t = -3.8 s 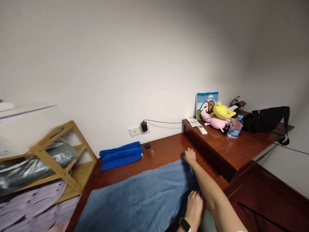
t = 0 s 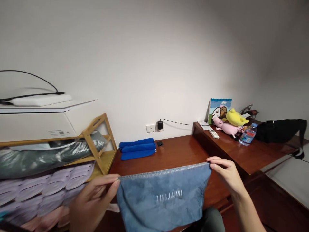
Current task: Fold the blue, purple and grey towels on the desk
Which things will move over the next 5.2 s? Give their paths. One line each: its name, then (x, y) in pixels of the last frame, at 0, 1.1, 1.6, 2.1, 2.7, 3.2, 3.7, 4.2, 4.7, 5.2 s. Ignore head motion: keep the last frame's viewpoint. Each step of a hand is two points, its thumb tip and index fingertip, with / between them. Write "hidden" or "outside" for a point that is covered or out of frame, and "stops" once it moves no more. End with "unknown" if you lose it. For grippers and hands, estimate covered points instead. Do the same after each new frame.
grey-blue towel with white lettering: (164, 198) (167, 186) stops
right hand: (208, 163)/(206, 161) (180, 154)/(179, 152) (176, 166)/(177, 160) (162, 163)/(163, 157) (176, 159)/(178, 154) (173, 174)/(175, 167) (168, 178)/(167, 170) (185, 178)/(186, 170) (177, 193)/(179, 182) (174, 188)/(172, 178)

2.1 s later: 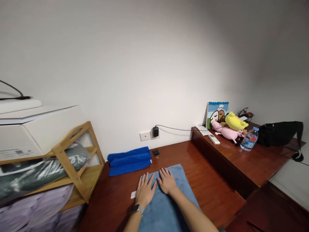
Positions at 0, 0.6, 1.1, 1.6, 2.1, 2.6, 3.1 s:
left hand: (155, 182)/(153, 174) (154, 182)/(151, 174) (159, 203)/(158, 190) (162, 206)/(163, 194) (151, 221)/(148, 207) outside/(163, 215) (158, 222)/(159, 205)
right hand: (159, 178)/(160, 169) (175, 171)/(177, 164) (173, 191)/(174, 180) (167, 197)/(166, 185) (187, 194)/(187, 184) (179, 217)/(180, 200) (175, 211)/(172, 197)

